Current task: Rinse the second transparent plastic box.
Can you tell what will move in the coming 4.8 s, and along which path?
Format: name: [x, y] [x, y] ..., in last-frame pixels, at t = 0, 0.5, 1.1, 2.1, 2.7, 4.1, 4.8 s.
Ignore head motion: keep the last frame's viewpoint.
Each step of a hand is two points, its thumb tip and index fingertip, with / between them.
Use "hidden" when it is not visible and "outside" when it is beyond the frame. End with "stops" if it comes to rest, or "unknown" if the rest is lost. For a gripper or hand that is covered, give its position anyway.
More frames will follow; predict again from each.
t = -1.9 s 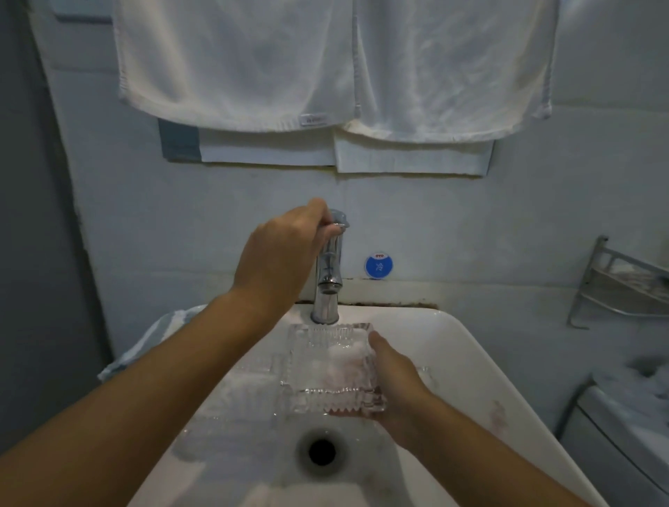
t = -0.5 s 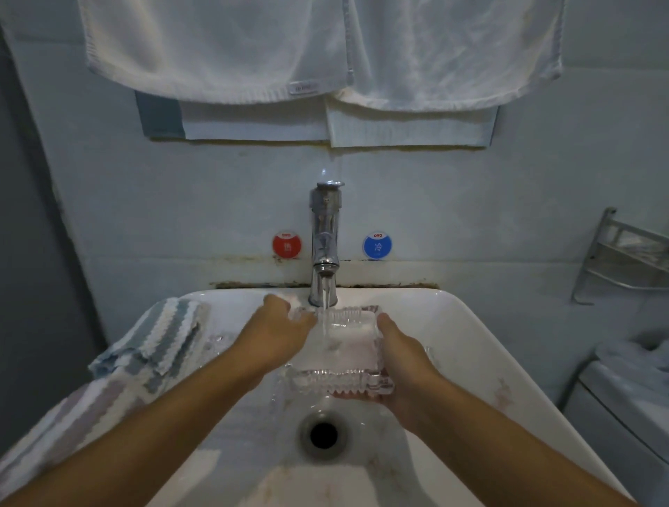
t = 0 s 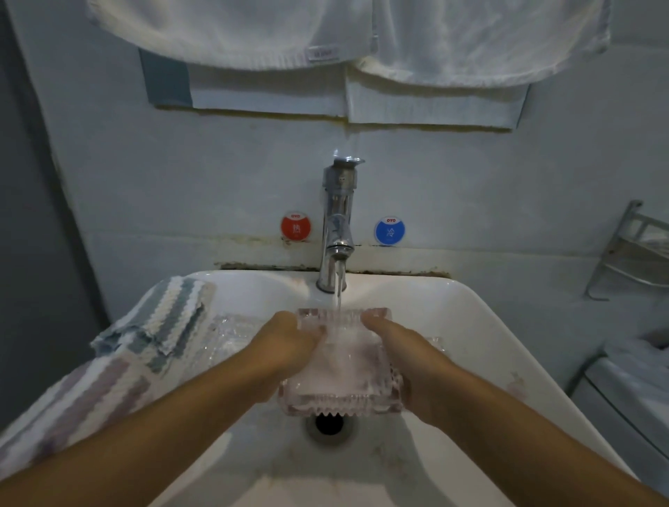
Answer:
square transparent ribbed plastic box: [342, 363] [370, 370] [372, 372] [379, 370] [372, 362] [348, 339] [335, 338]
left hand: [321, 320]/[318, 334] [325, 340]/[330, 350] [320, 352]/[331, 357] [337, 349]/[345, 340] [337, 346]/[341, 347] [323, 352]/[330, 339] [336, 329]/[318, 329]
right hand: [362, 314]/[356, 338] [369, 335]/[380, 345] [364, 334]/[376, 343] [375, 322]/[386, 331] [376, 317]/[378, 328] [333, 340]/[340, 335] [338, 358]/[329, 330]

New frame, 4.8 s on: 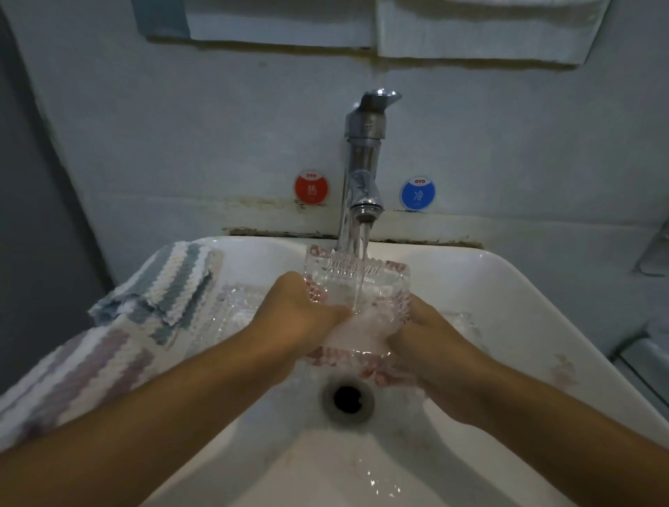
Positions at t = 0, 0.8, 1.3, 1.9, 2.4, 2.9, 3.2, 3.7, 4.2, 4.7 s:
square transparent ribbed plastic box: [356, 312] [343, 316] [342, 320] [374, 321] [374, 342] [349, 348] [341, 342] [335, 342] [332, 334] [331, 316]
left hand: [357, 302]/[337, 301] [317, 279]/[314, 295] [321, 283]/[314, 299] [333, 296]/[342, 307] [334, 310]/[342, 317] [323, 312]/[319, 310] [312, 308]/[311, 308] [311, 309]/[306, 300] [311, 293]/[309, 297] [302, 286]/[302, 286]
right hand: [360, 334]/[349, 303] [347, 365]/[325, 342] [352, 357]/[343, 337] [377, 302]/[403, 285] [362, 297]/[383, 302] [335, 303]/[361, 334] [351, 331]/[341, 326] [347, 336]/[335, 327] [354, 329]/[330, 310] [352, 358]/[329, 315]

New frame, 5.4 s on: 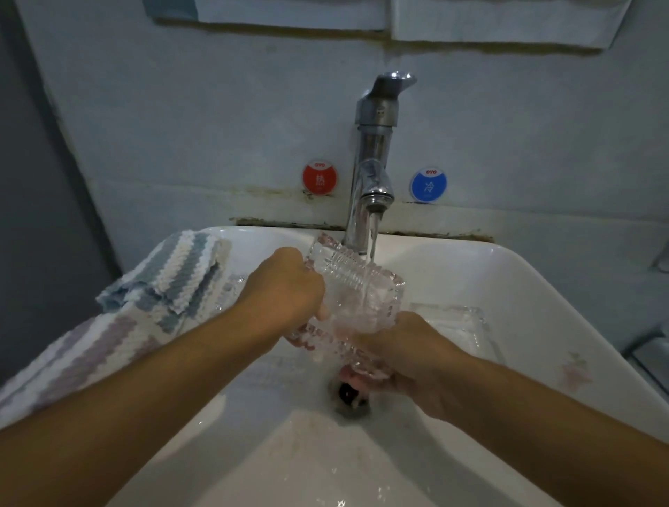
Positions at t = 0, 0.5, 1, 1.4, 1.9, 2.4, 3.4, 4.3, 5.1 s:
square transparent ribbed plastic box: [349, 306] [352, 306] [346, 317] [337, 329] [335, 329] [330, 325] [340, 327] [400, 345] [415, 344]
left hand: [312, 282]/[318, 285] [315, 273]/[323, 282] [317, 291]/[316, 289] [313, 294]/[312, 288] [314, 282]/[316, 283] [308, 281]/[312, 288] [315, 288]/[313, 288] [366, 304]/[342, 304] [372, 311]/[365, 322]
right hand: [329, 337]/[336, 330] [330, 329]/[334, 327] [358, 314]/[370, 306] [369, 332]/[362, 330] [359, 338]/[357, 335] [350, 321]/[350, 325] [357, 312]/[361, 327] [412, 314]/[400, 299] [422, 301]/[404, 285]

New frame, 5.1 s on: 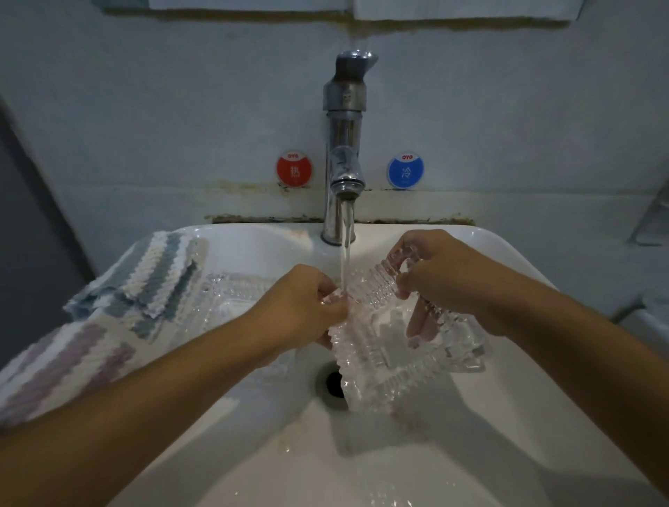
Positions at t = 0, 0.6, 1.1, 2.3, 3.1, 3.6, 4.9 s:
square transparent ribbed plastic box: [397, 331] [397, 325] [394, 321] [392, 295] [377, 285] [369, 278] [364, 275]
left hand: [353, 302]/[347, 313] [359, 310]/[348, 301] [361, 304]/[355, 292] [377, 318]/[387, 317] [353, 311]/[362, 293] [344, 279]/[345, 280] [348, 315]/[348, 283]
right hand: [402, 288]/[383, 273] [403, 270]/[384, 252] [400, 261]/[385, 246] [414, 249]/[402, 230] [401, 247]/[396, 227] [358, 281]/[395, 251] [351, 307]/[367, 280]

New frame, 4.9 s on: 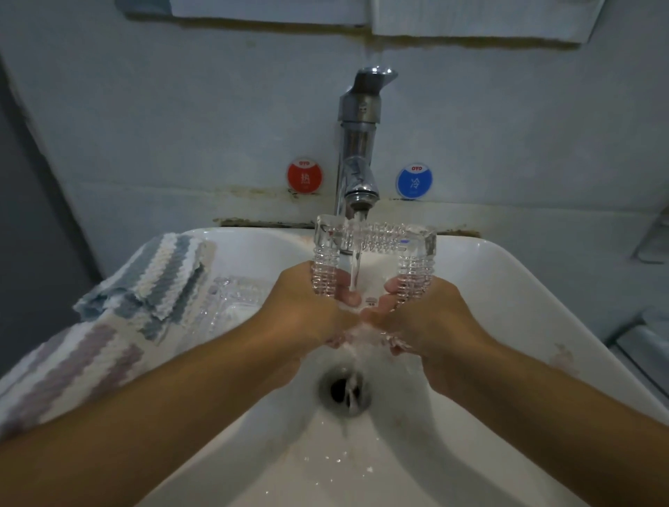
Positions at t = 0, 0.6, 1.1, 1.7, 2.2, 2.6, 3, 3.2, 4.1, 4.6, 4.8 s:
square transparent ribbed plastic box: [372, 284] [374, 283] [386, 271] [373, 280] [385, 290] [381, 294] [385, 294] stops
left hand: [356, 324]/[356, 291] [360, 313]/[355, 279] [347, 308]/[350, 295] [325, 286]/[340, 265] [373, 313]/[352, 266] [337, 276]/[327, 278] [341, 276]/[333, 279] [363, 309]/[340, 277] [337, 274]/[327, 282] [334, 273]/[325, 303] [360, 279]/[349, 303]
right hand: [359, 315]/[376, 289] [362, 315]/[374, 286] [391, 305]/[389, 277] [373, 289]/[389, 270] [405, 275]/[404, 285] [408, 276]/[404, 289] [413, 275]/[406, 283] [411, 269]/[406, 282] [411, 271]/[406, 286] [409, 268]/[404, 285] [407, 261]/[406, 276]

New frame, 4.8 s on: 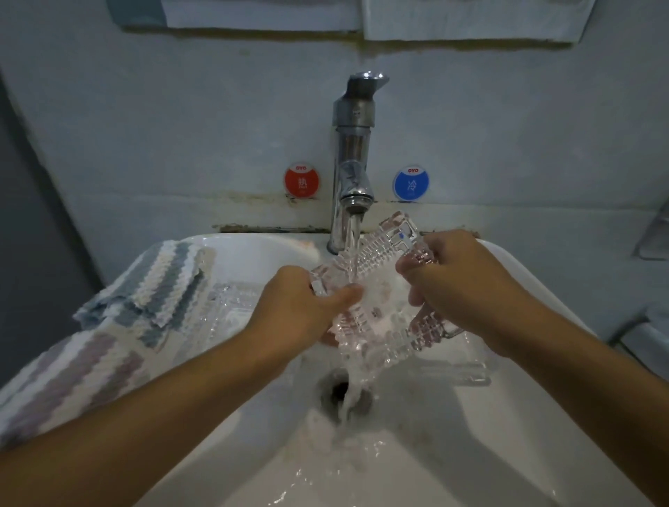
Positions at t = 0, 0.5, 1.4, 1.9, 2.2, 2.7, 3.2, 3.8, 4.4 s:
square transparent ribbed plastic box: [386, 295] [385, 283] [373, 281] [369, 284] [359, 274] [360, 285] [346, 280] [344, 288] [346, 287]
left hand: [358, 282]/[348, 306] [365, 308]/[361, 284] [359, 304]/[355, 276] [339, 320]/[350, 294] [320, 300]/[336, 279] [343, 303]/[339, 284] [310, 287]/[322, 282] [313, 303]/[319, 304] [312, 300]/[318, 301]
right hand: [404, 263]/[404, 279] [412, 254]/[404, 263] [399, 262]/[389, 276] [392, 271]/[384, 268] [361, 305]/[368, 259] [344, 311]/[364, 282] [340, 320]/[325, 298] [342, 315]/[328, 316] [356, 333]/[342, 323]

